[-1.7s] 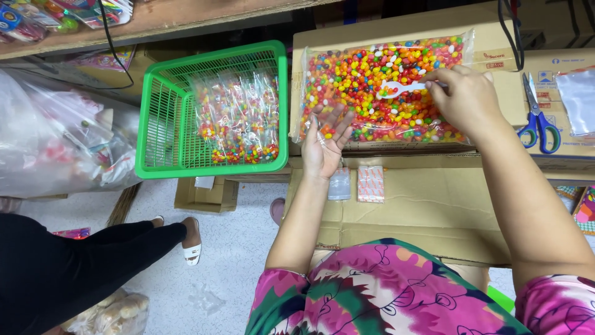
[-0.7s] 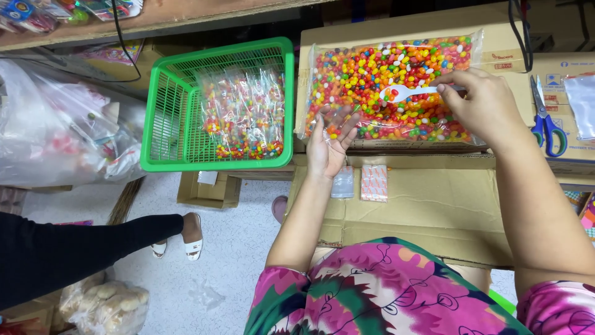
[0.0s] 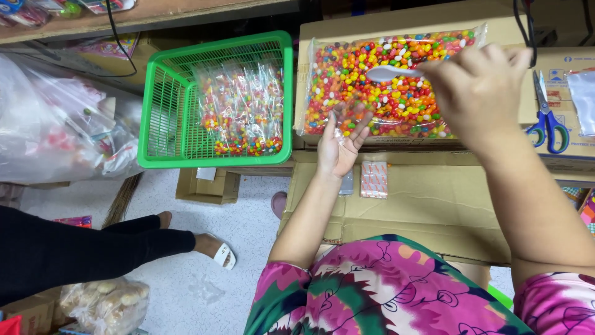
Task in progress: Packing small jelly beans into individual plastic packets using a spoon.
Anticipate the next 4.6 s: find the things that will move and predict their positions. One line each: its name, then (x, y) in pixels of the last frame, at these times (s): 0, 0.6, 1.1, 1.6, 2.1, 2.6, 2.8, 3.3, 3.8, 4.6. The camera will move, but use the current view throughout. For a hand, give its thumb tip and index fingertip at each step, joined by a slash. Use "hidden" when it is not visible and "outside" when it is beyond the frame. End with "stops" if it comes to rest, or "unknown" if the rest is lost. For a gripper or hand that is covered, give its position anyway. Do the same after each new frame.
white plastic spoon: (396, 73) (371, 73) (404, 83) (401, 82) (392, 67) (364, 92) (352, 104) (348, 42) (333, 4) hidden
small clear plastic packet: (345, 126) (327, 123) (331, 123) (339, 123) (344, 122) (351, 118) (345, 122) (314, 140) (270, 151) (203, 124)
left hand: (332, 113)/(344, 105) (310, 114)/(320, 104) (316, 113)/(327, 102) (325, 112)/(338, 103) (331, 109)/(344, 96) (358, 123)/(353, 102) (349, 129)/(342, 106) (312, 145)/(310, 130) (268, 158)/(262, 148) (192, 121)/(198, 120)
right hand: (427, 64)/(423, 68) (395, 72)/(383, 70) (440, 78)/(424, 76) (447, 72)/(426, 69) (447, 68)/(420, 65) (374, 111)/(376, 105) (368, 117)/(366, 108) (380, 38)/(363, 23) outside (509, 119)/(498, 107)

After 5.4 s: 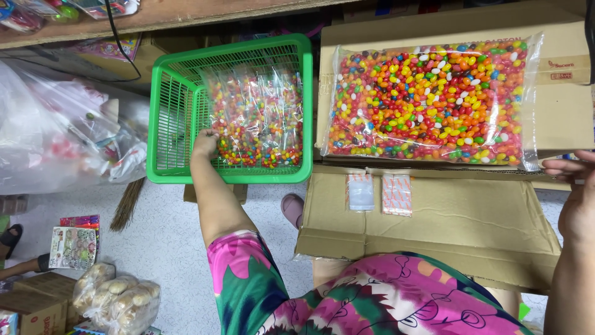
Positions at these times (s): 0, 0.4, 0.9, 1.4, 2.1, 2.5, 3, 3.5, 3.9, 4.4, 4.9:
white plastic spoon: (569, 157) (592, 187) hidden hidden hidden (379, 216) (356, 221) (434, 229) (439, 221) (433, 237) (408, 53)
small clear plastic packet: hidden hidden hidden hidden hidden hidden (365, 204) (372, 203) (414, 222) (419, 214) (362, 188)
left hand: (217, 135)/(218, 133) (214, 148)/(221, 141) (202, 146)/(201, 136) (205, 132)/(206, 131) (209, 133)/(207, 132) (222, 137)/(204, 129) (345, 212)/(346, 198) (370, 210)/(385, 225) (418, 220)/(424, 222) (420, 222)/(418, 206) (358, 196)/(358, 195)
right hand: outside/(576, 157) (581, 172)/(558, 163) (571, 177)/(550, 163) (486, 114)/(483, 103) (201, 143)/(206, 125) (395, 218)/(383, 206) (367, 211)/(366, 209) (428, 221)/(427, 216) (444, 222)/(445, 199) (425, 216)/(428, 219) (438, 18)/outside

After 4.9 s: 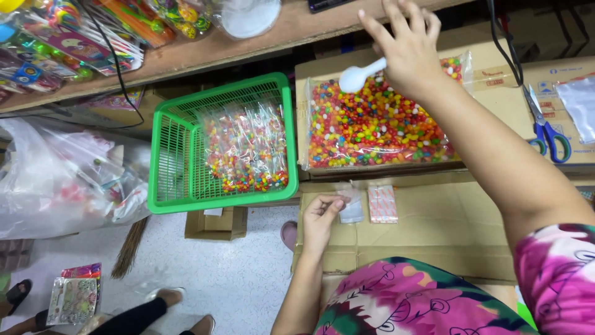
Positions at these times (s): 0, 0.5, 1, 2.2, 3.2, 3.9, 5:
white plastic spoon: (363, 73) (308, 67) (398, 115) (406, 127) (407, 149) (407, 161) (416, 157)
small clear plastic packet: (344, 194) (339, 199) (331, 190) (355, 191) (365, 179) (371, 181) (376, 182)
left hand: (341, 201)/(341, 200) (336, 207)/(336, 205) (329, 200)/(328, 199) (353, 200)/(352, 200) (360, 182)/(361, 184) (367, 187)/(368, 187) (367, 189)/(367, 186)
right hand: (381, 45)/(363, 15) (319, 43)/(311, 10) (408, 106)/(419, 98) (429, 121)/(435, 125) (436, 142)/(439, 143) (434, 155)/(444, 151) (447, 148)/(451, 146)

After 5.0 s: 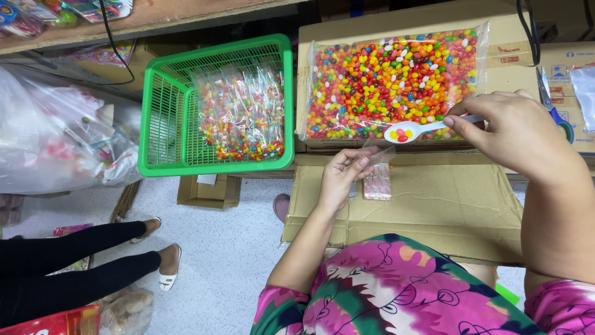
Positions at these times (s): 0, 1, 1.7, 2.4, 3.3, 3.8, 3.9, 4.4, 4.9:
white plastic spoon: (420, 129) (426, 84) (416, 87) (421, 90) (420, 87) (439, 80) (446, 83) (422, 88) (426, 93)
small clear plastic packet: (376, 154) (370, 151) stops
left hand: (366, 161)/(365, 158) (361, 158)/(369, 151) (360, 157)/(367, 151) (361, 159)/(368, 152) (362, 157)/(368, 150) (354, 156)/(359, 150) (355, 156)/(361, 149) (354, 159)/(360, 152) (360, 156)/(364, 148)
right hand: (453, 122)/(458, 119) (446, 78)/(455, 77) (438, 89)/(436, 83) (449, 91)/(444, 87) (444, 87)/(442, 84) (472, 74)/(464, 73) (474, 76)/(470, 72) (440, 78)/(435, 77) (453, 88)/(446, 85)

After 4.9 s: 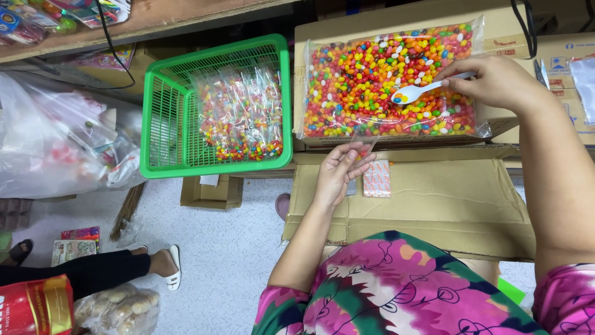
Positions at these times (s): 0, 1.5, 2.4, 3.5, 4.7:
white plastic spoon: (420, 90) (387, 118) hidden (389, 94) (420, 90)
small clear plastic packet: (363, 146) (364, 147) (333, 152) (346, 154) (355, 156)
left hand: (355, 154)/(360, 146) (355, 151)/(361, 143) (337, 162)/(334, 153) (351, 162)/(349, 147) (360, 166)/(358, 150)
right hand: (446, 84)/(439, 82) (415, 116)/(408, 107) unknown

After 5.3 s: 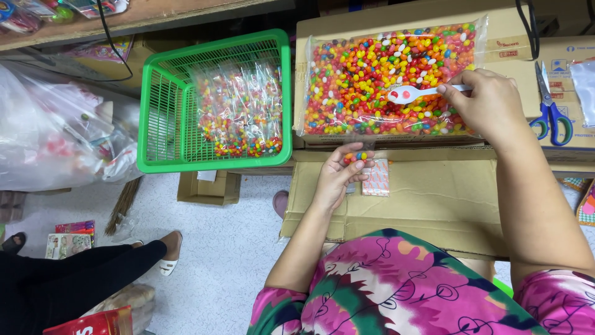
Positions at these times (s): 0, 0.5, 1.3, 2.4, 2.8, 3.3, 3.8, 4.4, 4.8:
white plastic spoon: (418, 93) (402, 80) (375, 73) (383, 85) (386, 80) (375, 84) (391, 96) (375, 117) (377, 150)
small clear plastic packet: (357, 154) (357, 154) (352, 156) (353, 154) (354, 154) (351, 155) (355, 151) (356, 151) (367, 165)
left hand: (362, 164)/(360, 147) (362, 165)/(361, 148) (357, 166)/(355, 149) (358, 165)/(357, 148) (359, 165)/(357, 148) (357, 166)/(355, 149) (359, 162)/(357, 145) (363, 161)/(361, 143) (377, 167)/(372, 150)
right hand: (442, 88)/(453, 88) (423, 72)/(433, 74) (390, 64)/(405, 67) (400, 76)/(412, 77) (400, 72)/(413, 66) (390, 75)/(404, 77) (411, 84)/(422, 88) (396, 113)/(408, 108) (378, 158)/(382, 147)

